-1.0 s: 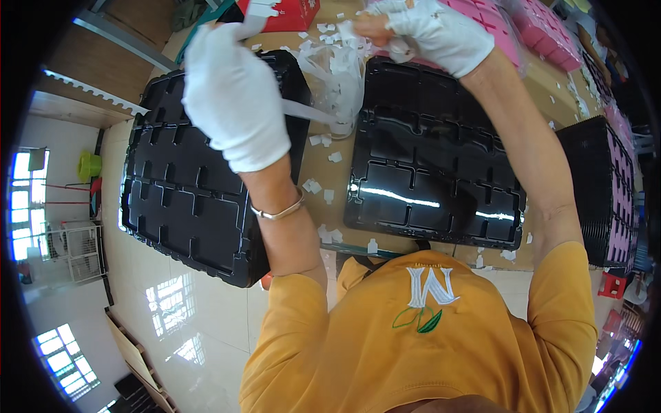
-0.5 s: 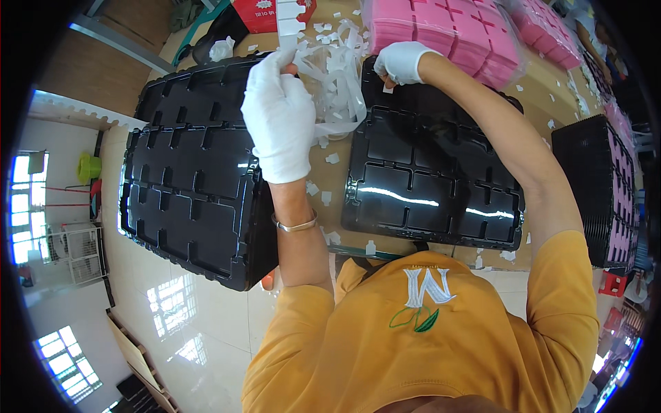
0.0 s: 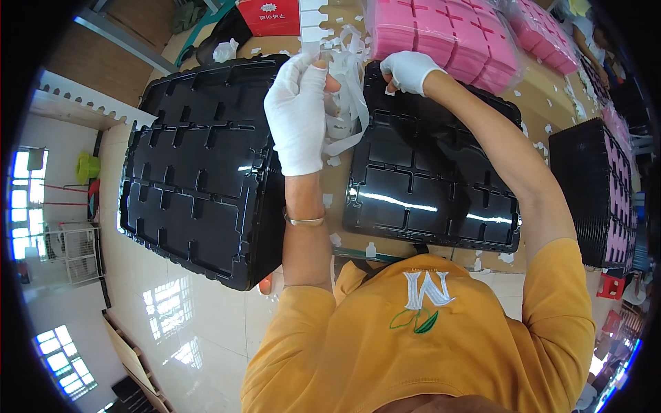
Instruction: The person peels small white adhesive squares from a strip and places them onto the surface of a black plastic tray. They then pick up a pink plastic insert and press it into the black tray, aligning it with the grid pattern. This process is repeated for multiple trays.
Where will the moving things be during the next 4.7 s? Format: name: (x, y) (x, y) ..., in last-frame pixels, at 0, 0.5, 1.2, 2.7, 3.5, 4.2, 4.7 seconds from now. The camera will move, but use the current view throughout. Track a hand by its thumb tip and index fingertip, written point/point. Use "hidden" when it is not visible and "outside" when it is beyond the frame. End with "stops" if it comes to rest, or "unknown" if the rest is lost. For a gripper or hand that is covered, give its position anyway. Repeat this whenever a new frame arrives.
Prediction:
white adhesive label strip: (311, 33) (310, 27) (316, 25) (309, 26) (307, 19) (305, 14) (279, 5)
small white adhesive square: hidden hidden hidden (317, 44) (373, 195) stops
small white adhesive square: hidden hidden hidden hidden hidden (319, 42) (477, 92)
left hand: (318, 67)/(319, 54) (320, 74)/(318, 60) (322, 77)/(329, 62) (312, 69)/(316, 56) (302, 49)/(308, 42) (314, 60)/(319, 51) (298, 50)/(300, 39)
right hand: (392, 92)/(395, 82) (363, 38)/(355, 26) (355, 61)/(338, 44) (322, 37)/(321, 35) (381, 186)/(382, 181) (313, 33)/(314, 32) (489, 89)/(489, 90)

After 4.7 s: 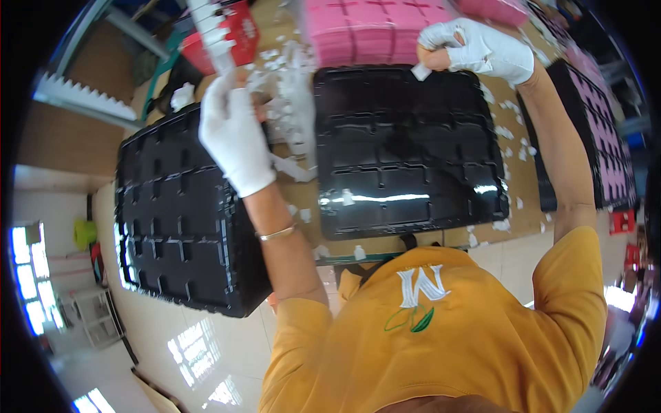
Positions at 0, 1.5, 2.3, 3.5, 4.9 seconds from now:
white adhesive label strip: (215, 43) (237, 26) (269, 47) (256, 101) (259, 53)
small white adhesive square: (420, 71) hidden (466, 95) (466, 95) hidden
small white adhesive square: hidden (256, 50) (487, 192) stops
left hand: (242, 80)/(243, 68) (251, 75)/(246, 69) (289, 134)/(273, 118) (338, 196)/(305, 168) (332, 206)/(334, 193)
right hand: (434, 65)/(437, 66) (247, 44)/(258, 46) (490, 182)/(489, 178) (494, 202)/(495, 196) (518, 128)/(520, 116)

